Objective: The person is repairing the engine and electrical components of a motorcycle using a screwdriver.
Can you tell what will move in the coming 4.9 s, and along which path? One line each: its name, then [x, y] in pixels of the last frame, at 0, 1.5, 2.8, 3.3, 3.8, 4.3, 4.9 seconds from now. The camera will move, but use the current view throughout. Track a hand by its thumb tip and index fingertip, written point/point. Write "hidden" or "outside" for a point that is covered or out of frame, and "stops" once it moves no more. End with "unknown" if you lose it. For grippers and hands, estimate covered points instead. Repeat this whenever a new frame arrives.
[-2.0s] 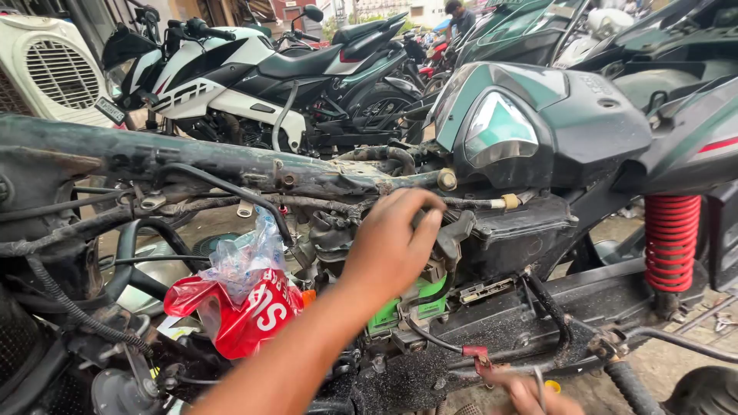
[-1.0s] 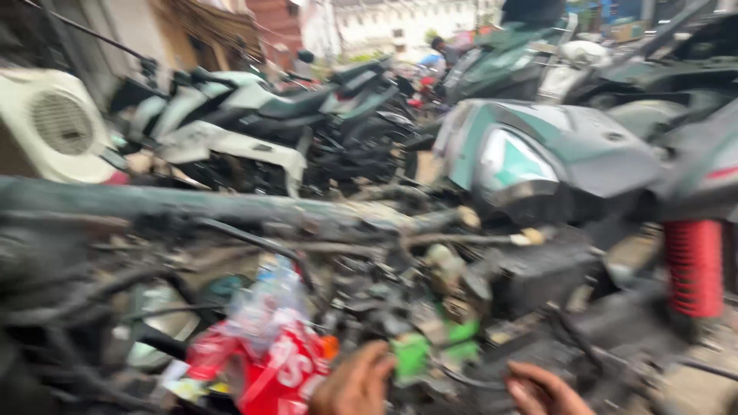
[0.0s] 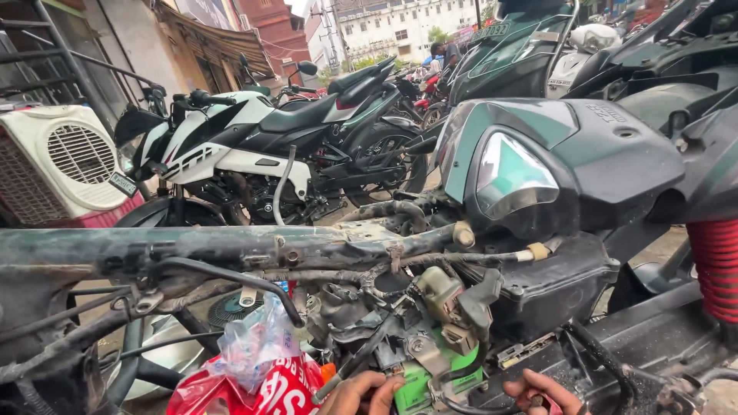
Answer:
yellow-handled screwdriver: hidden hidden hidden hidden outside [444, 408] [442, 414]
battery cable with red terminal cap: hidden [496, 361] [527, 392] [510, 382] stops
left hand: [391, 377]/[375, 377] [377, 381]/[363, 376] [388, 410]/[371, 365] [383, 375]/[368, 356] [392, 405]/[370, 361] [380, 398]/[362, 377] [382, 397]/[371, 383]

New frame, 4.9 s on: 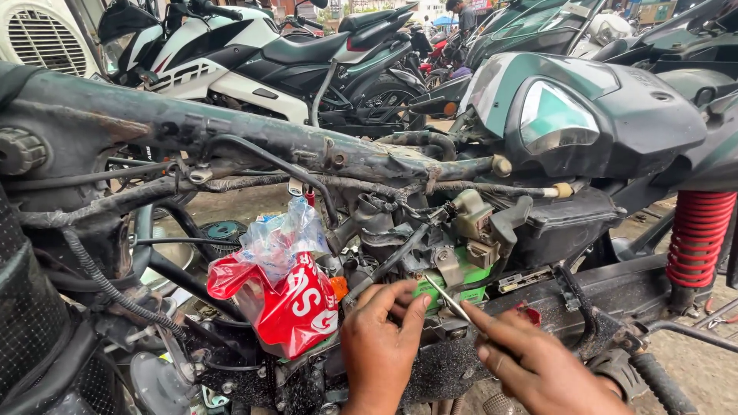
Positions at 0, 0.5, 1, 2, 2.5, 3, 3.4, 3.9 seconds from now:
yellow-handled screwdriver: [470, 323] [463, 361] [474, 369] [459, 352] [460, 363] [449, 360] [469, 359] [477, 362]
left hand: [426, 300]/[414, 289] [430, 298]/[440, 309] [431, 291]/[440, 295] [411, 292]/[429, 291] [412, 294]/[431, 287] [408, 291]/[422, 282] stops
right hand: [482, 354]/[465, 304] [453, 365]/[442, 318] [499, 409]/[479, 373] outside/[474, 364] outside/[480, 360] outside/[486, 366] outside/[513, 354] outside/[517, 359]

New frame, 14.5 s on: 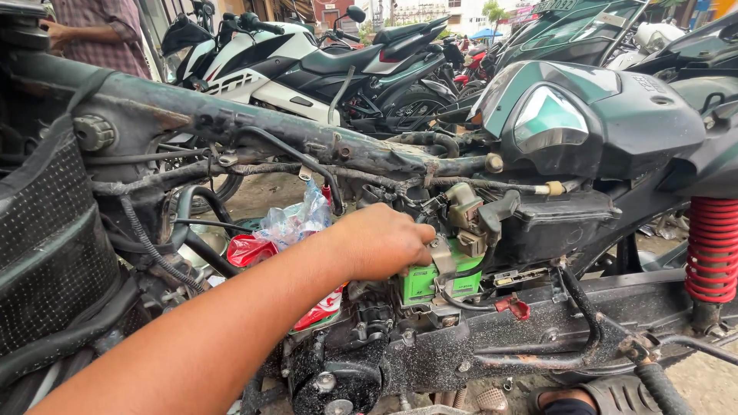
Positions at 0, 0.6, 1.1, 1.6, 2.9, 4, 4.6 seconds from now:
yellow-handled screwdriver: hidden hidden [476, 355] [456, 343] [444, 334] [450, 326] [448, 328]
left hand: [408, 268]/[416, 265] [393, 299]/[402, 291] [452, 292]/[446, 296] [434, 285]/[420, 282] [421, 277]/[430, 273] [417, 273]/[431, 276] [424, 271]/[437, 275]

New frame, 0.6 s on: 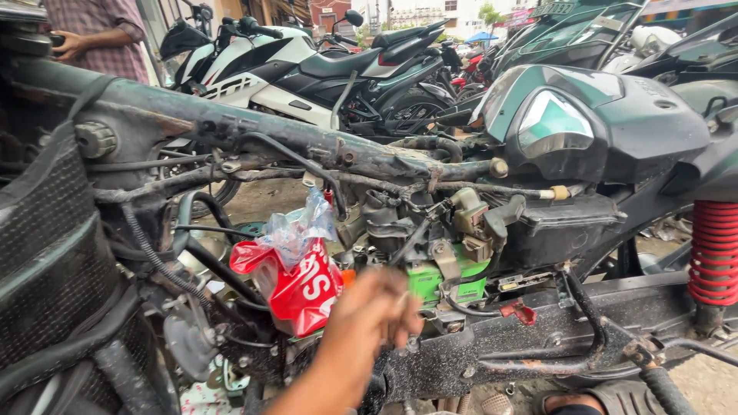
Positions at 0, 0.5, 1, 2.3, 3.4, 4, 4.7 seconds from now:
yellow-handled screwdriver: hidden [480, 361] [461, 349] [449, 340] [455, 332] [453, 334] [467, 303]
left hand: [397, 304]/[406, 296] [458, 298]/[451, 301] [439, 290]/[424, 287] [425, 283]/[434, 278] [421, 278]/[435, 280] [428, 275]/[441, 280] [423, 266]/[438, 278]

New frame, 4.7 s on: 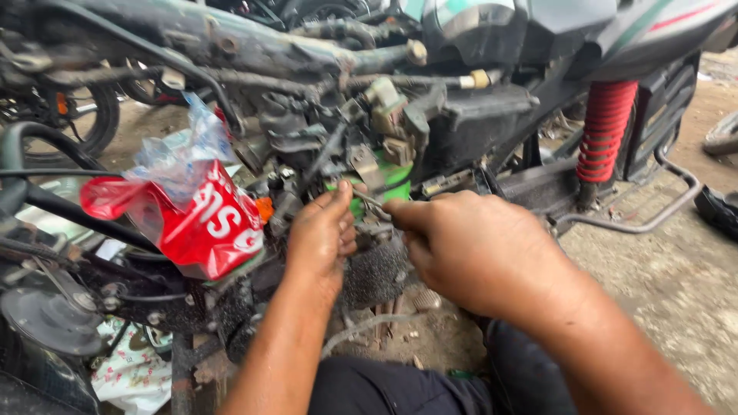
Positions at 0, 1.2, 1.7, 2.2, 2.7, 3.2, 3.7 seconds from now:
yellow-handled screwdriver: [394, 216] [388, 222] [381, 223] [381, 220] [401, 107] [411, 94] [409, 121]
left hand: [345, 184]/[363, 195] [338, 194]/[357, 190] [329, 190]/[350, 187] [325, 190]/[346, 187] [336, 197]/[332, 196] [348, 183]/[315, 132] [346, 176]/[315, 132]
right hand: [407, 230]/[390, 204] [429, 258]/[388, 223] [416, 270]/[380, 220] [407, 265]/[389, 209] [398, 102]/[386, 82] [379, 90]/[388, 112] [371, 109]/[379, 149]

